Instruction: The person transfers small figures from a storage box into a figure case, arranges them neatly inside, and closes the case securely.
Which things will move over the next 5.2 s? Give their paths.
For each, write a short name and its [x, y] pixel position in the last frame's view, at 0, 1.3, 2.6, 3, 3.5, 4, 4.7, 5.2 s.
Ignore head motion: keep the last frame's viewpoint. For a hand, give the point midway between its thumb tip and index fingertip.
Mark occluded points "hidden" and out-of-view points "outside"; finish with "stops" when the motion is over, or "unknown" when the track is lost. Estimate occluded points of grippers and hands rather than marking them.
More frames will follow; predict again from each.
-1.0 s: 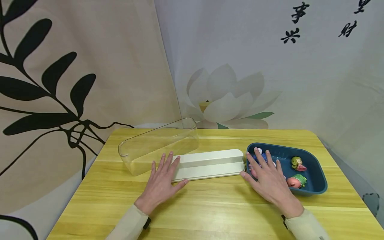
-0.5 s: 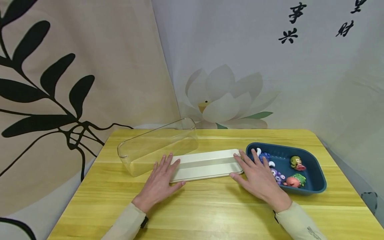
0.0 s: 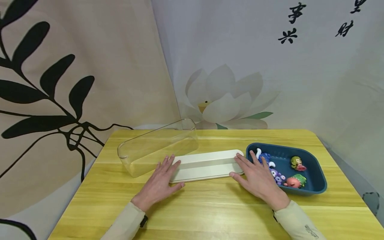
purple bunny figurine: [278, 177] [278, 177] [274, 173] [277, 173] [281, 170] [275, 166] [239, 161] [208, 164]
right hand: [229, 165] [261, 160] [267, 172] [269, 170] [272, 166] [268, 162] [233, 161] [203, 164]

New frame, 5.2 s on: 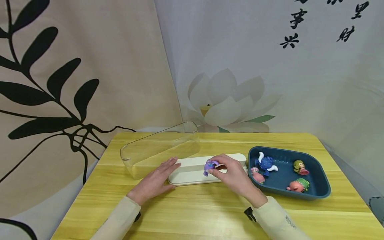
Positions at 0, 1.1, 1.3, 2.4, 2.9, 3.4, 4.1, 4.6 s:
purple bunny figurine: [210, 166] [181, 169] [181, 169] [180, 172] stops
right hand: [205, 167] [177, 168] [176, 169] [176, 171] [177, 168] [189, 159] [234, 156] [257, 161]

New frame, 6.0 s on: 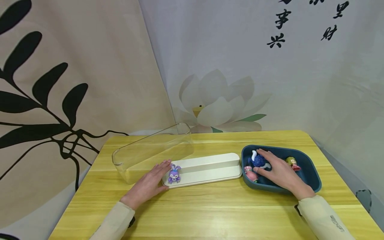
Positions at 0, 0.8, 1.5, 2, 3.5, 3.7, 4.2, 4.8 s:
blue Stitch figurine: [259, 161] [258, 161] [259, 163] [258, 165] [265, 158] [265, 157] [258, 155] [247, 154]
right hand: [252, 159] [249, 160] [250, 163] [251, 166] [260, 158] [260, 157] [253, 155] [243, 153]

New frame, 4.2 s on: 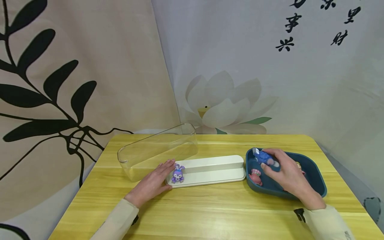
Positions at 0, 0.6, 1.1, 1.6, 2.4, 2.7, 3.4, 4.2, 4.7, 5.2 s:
blue Stitch figurine: [264, 157] [253, 156] [240, 156] [230, 158] [210, 167] [205, 169] [201, 173] [198, 173] stops
right hand: [258, 158] [248, 155] [236, 155] [226, 157] [206, 165] [201, 167] [197, 172] [195, 172] [193, 173] [191, 173]

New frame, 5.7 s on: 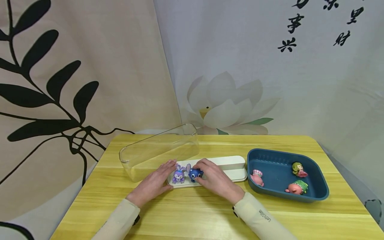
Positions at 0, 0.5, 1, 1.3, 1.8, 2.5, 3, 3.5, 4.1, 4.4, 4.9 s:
golden-haired doll figurine in pink dress: [299, 169] [299, 169] [299, 169] [299, 169] [299, 169] [299, 169] [299, 169] [299, 168] [292, 169] [289, 170] [288, 170]
right hand: [190, 174] [190, 174] [196, 171] [209, 167] [237, 163] [271, 165] [286, 164] [288, 166] [281, 167] [283, 163] [285, 164]

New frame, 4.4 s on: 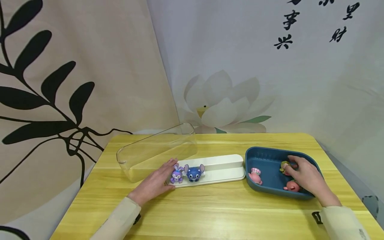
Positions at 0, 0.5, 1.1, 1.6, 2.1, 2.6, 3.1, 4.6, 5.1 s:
golden-haired doll figurine in pink dress: [287, 168] [286, 168] [286, 169] [288, 163] [276, 161] [256, 163] [235, 165] [211, 172] [211, 172]
right hand: [281, 161] [283, 162] [282, 165] [282, 159] [272, 155] [250, 160] [230, 164] [207, 170] [207, 172]

